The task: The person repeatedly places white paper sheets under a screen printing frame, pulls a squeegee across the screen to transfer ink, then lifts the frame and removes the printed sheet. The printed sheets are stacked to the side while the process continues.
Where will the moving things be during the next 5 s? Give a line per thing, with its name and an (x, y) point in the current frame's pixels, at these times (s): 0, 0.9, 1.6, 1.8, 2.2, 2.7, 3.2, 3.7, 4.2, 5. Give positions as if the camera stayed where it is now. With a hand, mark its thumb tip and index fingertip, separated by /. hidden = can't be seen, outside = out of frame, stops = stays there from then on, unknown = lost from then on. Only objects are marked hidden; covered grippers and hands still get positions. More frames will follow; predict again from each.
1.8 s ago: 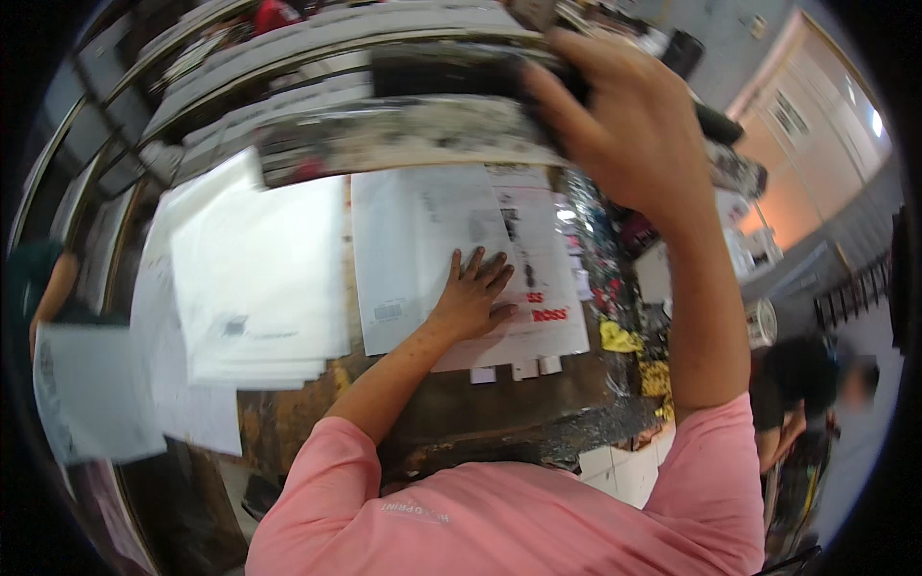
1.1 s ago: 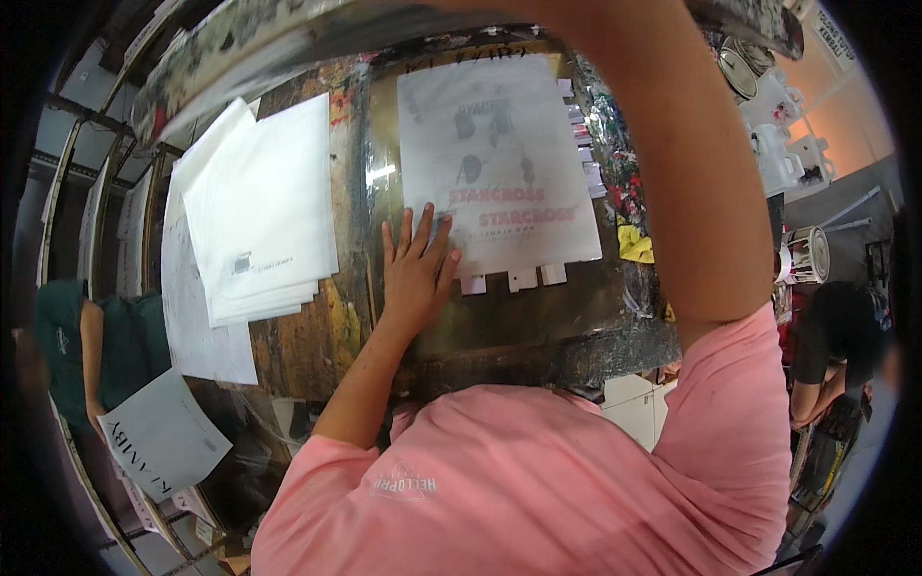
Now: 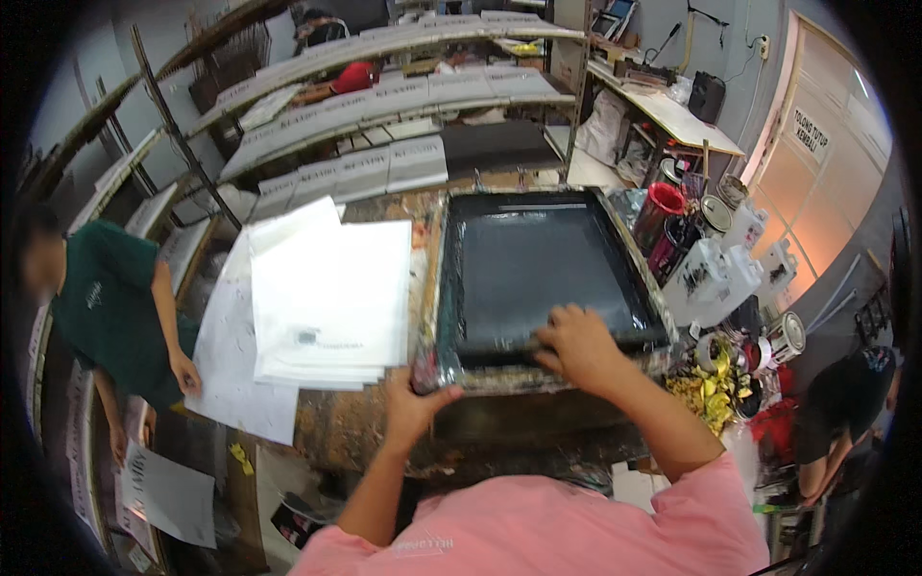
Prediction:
wooden screen printing frame: (545, 285) (534, 296) (543, 280) (540, 253) (499, 180) (500, 161) (511, 205) (514, 204) (516, 206) (526, 191)
black ink-stained squeegee: (555, 350) (531, 231) (556, 353) (561, 283) (531, 135) (532, 122) (554, 164) stops
white paper sheet: hidden hidden hidden (521, 350) (521, 350) (503, 278) (331, 331) (179, 520) stops
white paper sheet: hidden hidden hidden hidden hidden hidden hidden (346, 280) (434, 299) (562, 285)
left hand: (462, 390)/(429, 351) (462, 434)/(425, 391) (451, 387)/(409, 350) (432, 319)/(384, 288) (460, 240)/(456, 234) (406, 238)/(406, 245) (229, 388)/(227, 394) (403, 341)/(398, 317) (466, 345)/(456, 314) (537, 352)/(530, 318)
right hand: (541, 355)/(541, 325) (514, 247)/(522, 235) (537, 369)/(544, 342) (546, 297)/(560, 271) (550, 134)/(537, 103) (538, 134)/(542, 110) (541, 166)/(554, 150) (532, 169)/(557, 157) (523, 155)/(545, 139) (537, 130)/(587, 166)

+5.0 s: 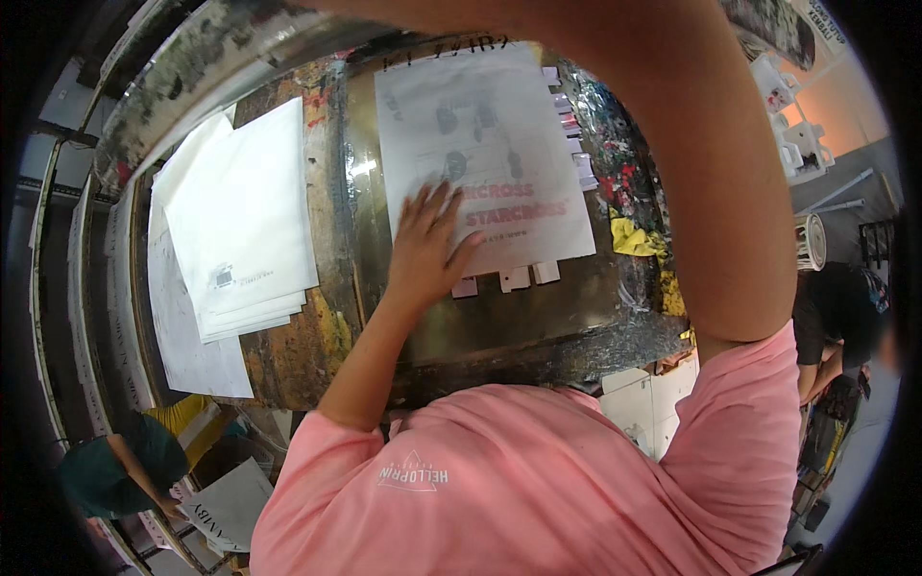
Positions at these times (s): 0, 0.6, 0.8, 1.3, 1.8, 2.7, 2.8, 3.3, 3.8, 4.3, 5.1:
wooden screen printing frame: (288, 43) (315, 63) (427, 153) (460, 163) (460, 173) (460, 162) (443, 159) outside outside (303, 56) (287, 24)
black ink-stained squeegee: outside outside (475, 193) (443, 58) (446, 82) (489, 271) (475, 250) outside outside outside hidden
white paper sheet: (480, 161) (432, 218) (432, 218) (432, 218) (432, 218) (432, 218) (432, 218) (432, 218) (403, 153) (244, 280) (137, 433)
left hand: (478, 238)/(461, 193) (334, 231)/(270, 202) (339, 300)/(302, 247) (414, 350)/(345, 295) (413, 355)/(350, 302) (385, 323)/(329, 280) (347, 310)/(297, 270) (361, 122)/(352, 111) (300, 144)/(300, 152) (207, 383)/(204, 395) (496, 201)/(486, 160)
right hand: outside outside (468, 208)/(437, 161) (437, 64)/(421, 54) (430, 96)/(431, 79) (465, 298)/(473, 268) (445, 277)/(460, 244) outside outside outside outside

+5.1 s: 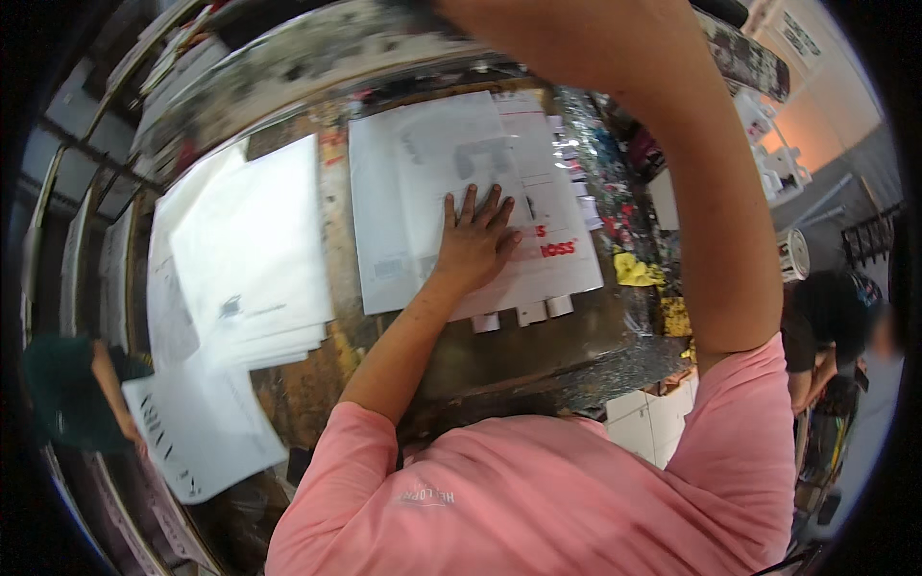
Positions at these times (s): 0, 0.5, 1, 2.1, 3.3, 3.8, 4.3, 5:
wooden screen printing frame: (389, 50) (343, 75) (332, 109) (491, 205) (458, 129) outside (380, 59) (418, 74)
black ink-stained squeegee: hidden hidden hidden (507, 244) (524, 59) outside outside outside
white paper sheet: (436, 202) (468, 208) (495, 212) hidden (479, 262) (483, 206) (312, 284) (133, 414)
left hand: (515, 240)/(507, 200) (530, 250)/(514, 215) (465, 297)/(453, 262) (435, 385)/(382, 348) (292, 233)/(248, 198) (381, 126)/(378, 125) (217, 352)/(221, 355) (424, 247)/(422, 212)
right hand: outside (351, 5)/(429, 3) outside/(508, 2) (490, 267)/(484, 233) (487, 58)/(532, 42) outside outside outside

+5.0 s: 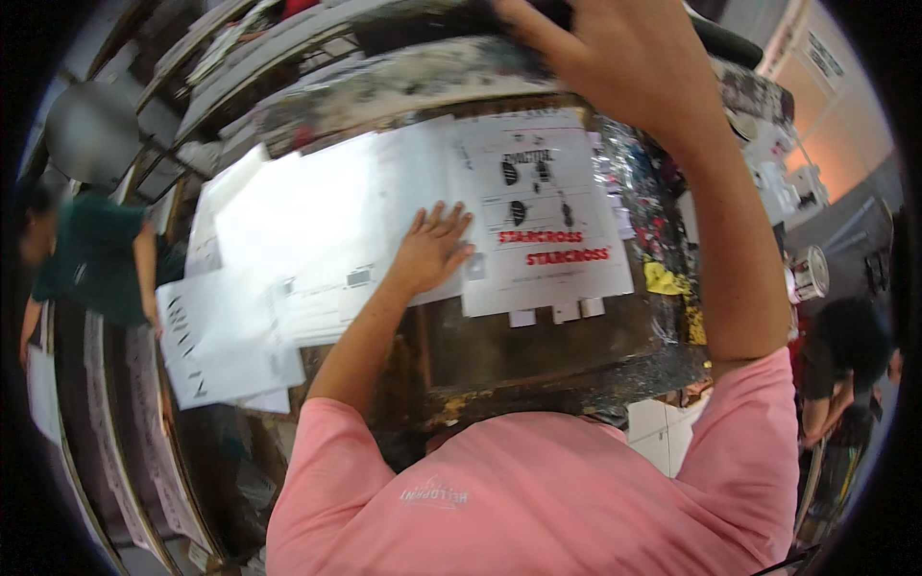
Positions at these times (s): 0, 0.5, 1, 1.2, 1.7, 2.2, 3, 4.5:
wooden screen printing frame: (490, 79) (501, 36) (457, 81) (441, 98) (539, 182) (531, 210) (526, 217) (462, 23)
black ink-stained squeegee: (547, 17) hidden hidden hidden (556, 161) (527, 119) (531, 175) outside
white paper sheet: (401, 223) (544, 201) (547, 217) (543, 222) (543, 283) hidden hidden (535, 210)
left hand: (467, 247)/(467, 215) (597, 241)/(594, 214) (504, 295)/(490, 259) (504, 298)/(490, 263) (403, 269)/(354, 220) (471, 372)/(410, 317) (469, 370)/(414, 323) (440, 129)/(434, 117)
right hand: outside/(552, 12) outside/(572, 3) unknown

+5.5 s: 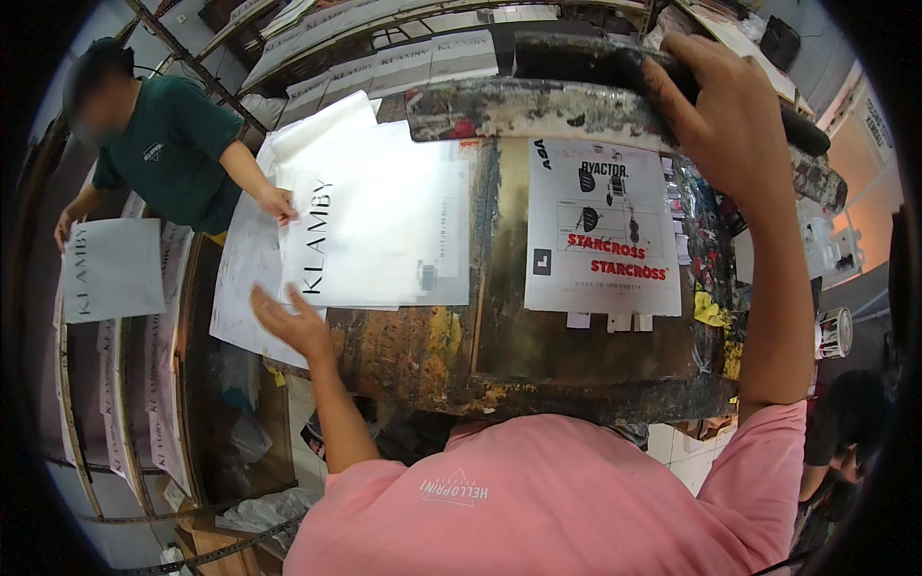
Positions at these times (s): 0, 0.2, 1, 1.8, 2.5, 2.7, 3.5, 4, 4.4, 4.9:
wooden screen printing frame: (598, 115) (600, 92) (610, 45) (567, 88) (611, 216) (604, 218) (603, 213) (629, 184) (605, 52) (617, 23)
black ink-stained squeegee: (670, 75) (675, 52) hidden hidden (617, 317) (606, 311) (616, 203) (663, 235) (663, 9) (672, 29)
white paper sheet: hidden hidden (591, 223) (605, 228) hidden hidden hidden (601, 298) (601, 298) (586, 184)
left hand: (283, 288)/(261, 285) (433, 249)/(436, 222) (664, 281)/(666, 251) (558, 294)/(552, 256) (511, 348)/(470, 292) (508, 360)/(469, 298) (512, 361)/(466, 290) (490, 261)/(432, 208) (518, 145)/(511, 142) (469, 118)/(464, 127)
right hand: (654, 69)/(670, 47) (653, 38)/(673, 29) (707, 106)/(729, 129) (634, 2)/(685, 51) (598, 332)/(603, 307) (589, 332)/(593, 300) (591, 205)/(602, 194) (632, 246)/(658, 212) outside/(676, 29) outside/(694, 15)

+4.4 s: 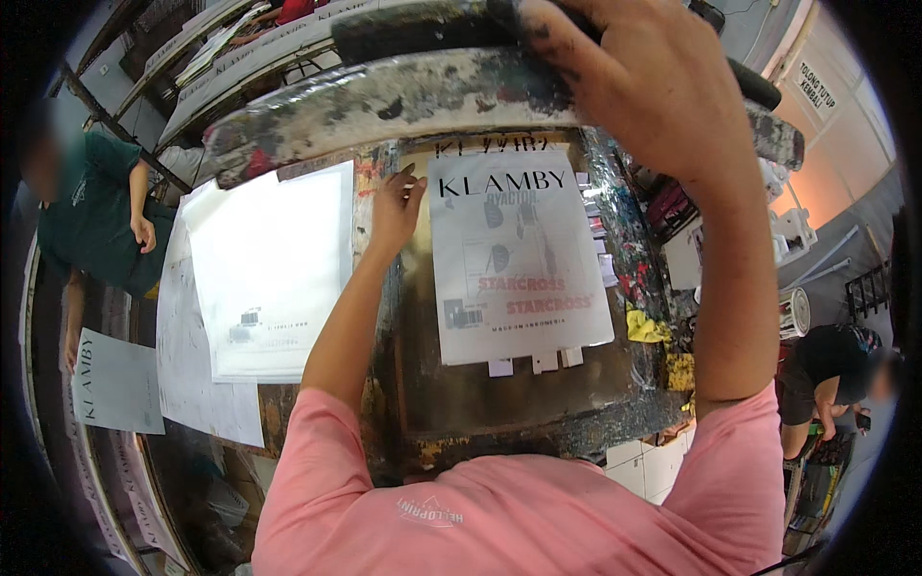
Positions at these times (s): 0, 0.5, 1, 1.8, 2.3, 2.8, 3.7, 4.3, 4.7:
wooden screen printing frame: (475, 101) (480, 65) (469, 130) (511, 130) (505, 111) (388, 158) (518, 250) (514, 255) (515, 264)
black ink-stained squeegee: (555, 26) (569, 50) (582, 71) hidden hidden hidden (548, 275) (515, 164) (525, 219)
white paper sheet: (516, 256) (488, 235) (301, 299) (128, 297) stops
white paper sheet: hidden hidden hidden (472, 248) (522, 252) (521, 261) hidden hidden hidden
left hand: (424, 185)/(418, 181) (372, 160)/(368, 171) (207, 357)/(207, 361) (538, 303)/(542, 269) (566, 296)/(562, 263) (486, 343)/(471, 305) (443, 400)/(377, 347) (452, 419)/(387, 359) (446, 415)/(394, 369)
right hand: (516, 7)/(576, 48) outside/(598, 29) (557, 69)/(581, 33) (540, 26)/(620, 82) (617, 125)/(650, 133) (524, 29)/(593, 59) (542, 279)/(523, 256) (503, 166)/(492, 149) (499, 234)/(510, 215)

